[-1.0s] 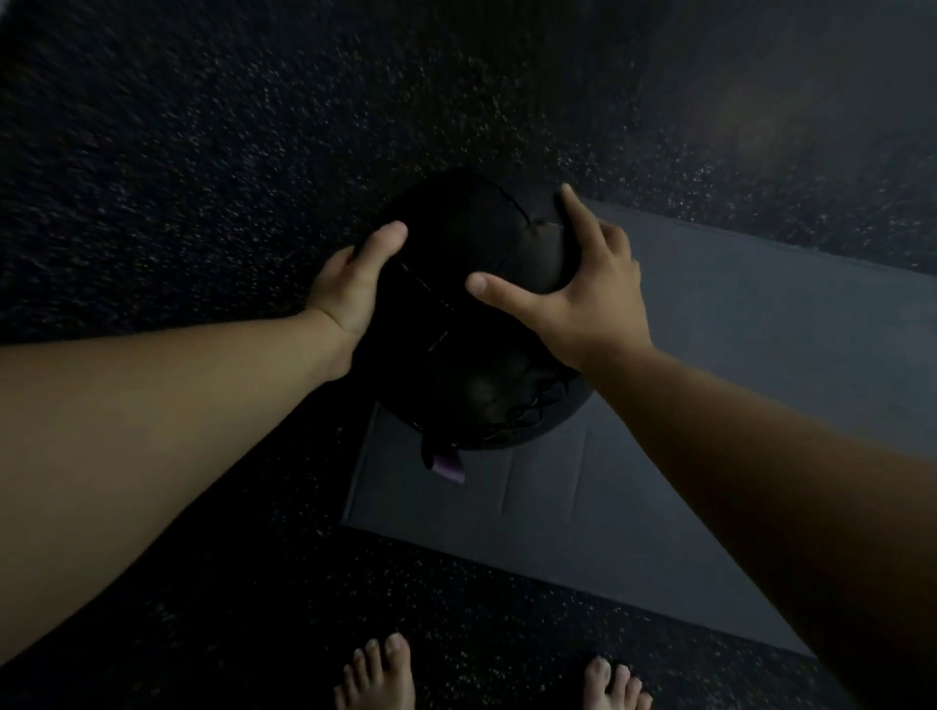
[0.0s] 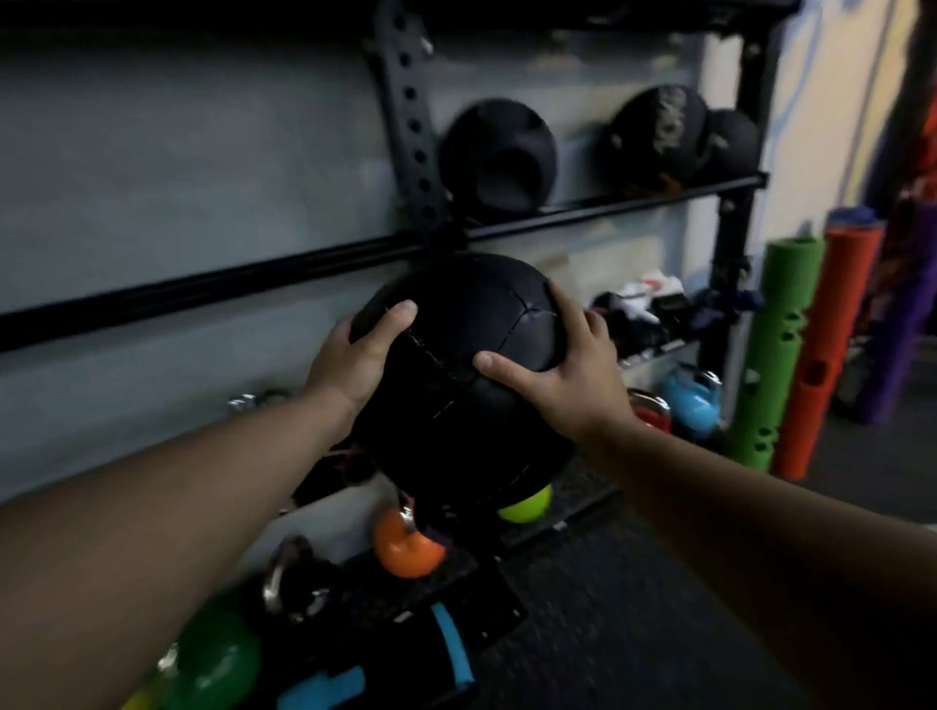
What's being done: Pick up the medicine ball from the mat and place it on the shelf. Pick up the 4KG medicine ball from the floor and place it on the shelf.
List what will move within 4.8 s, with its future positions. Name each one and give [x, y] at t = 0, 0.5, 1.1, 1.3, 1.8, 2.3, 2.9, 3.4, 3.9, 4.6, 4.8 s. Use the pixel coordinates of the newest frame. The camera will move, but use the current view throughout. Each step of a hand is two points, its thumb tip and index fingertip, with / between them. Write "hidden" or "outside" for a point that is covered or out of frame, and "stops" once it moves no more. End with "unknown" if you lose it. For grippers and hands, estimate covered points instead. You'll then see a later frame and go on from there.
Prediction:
black 2KG medicine ball with purple tab: [463, 381] [47, 160] outside outside outside outside stops
left hand: [410, 303]/[406, 318] outside outside outside outside [31, 204]/[67, 171] unknown
right hand: [485, 358]/[551, 280] [16, 105]/[163, 40] outside outside outside [137, 172]/[189, 159] unknown

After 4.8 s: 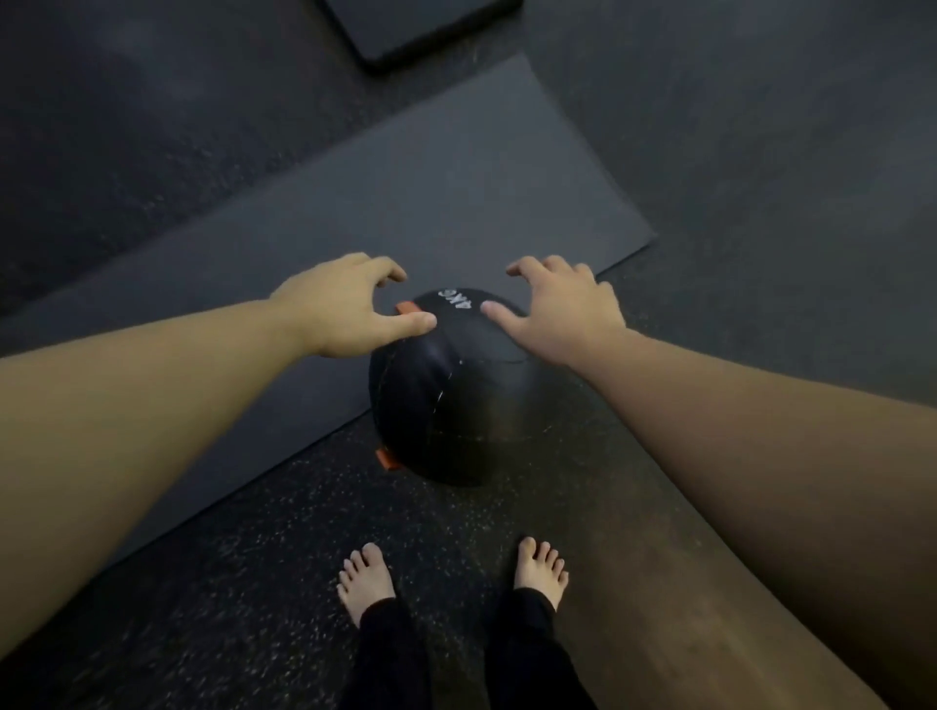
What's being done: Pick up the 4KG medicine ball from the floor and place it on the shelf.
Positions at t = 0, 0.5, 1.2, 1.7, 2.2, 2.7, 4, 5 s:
black 4KG medicine ball with orange tabs: [466, 386] [465, 384] [446, 384] [248, 284] hidden hidden hidden hidden
left hand: [442, 313]/[403, 279] [425, 328]/[395, 322] [379, 321]/[404, 346] [88, 197]/[102, 203] unknown
right hand: [482, 300]/[513, 268] [471, 356]/[508, 310] [444, 351]/[490, 303] [217, 263]/[315, 177] unknown

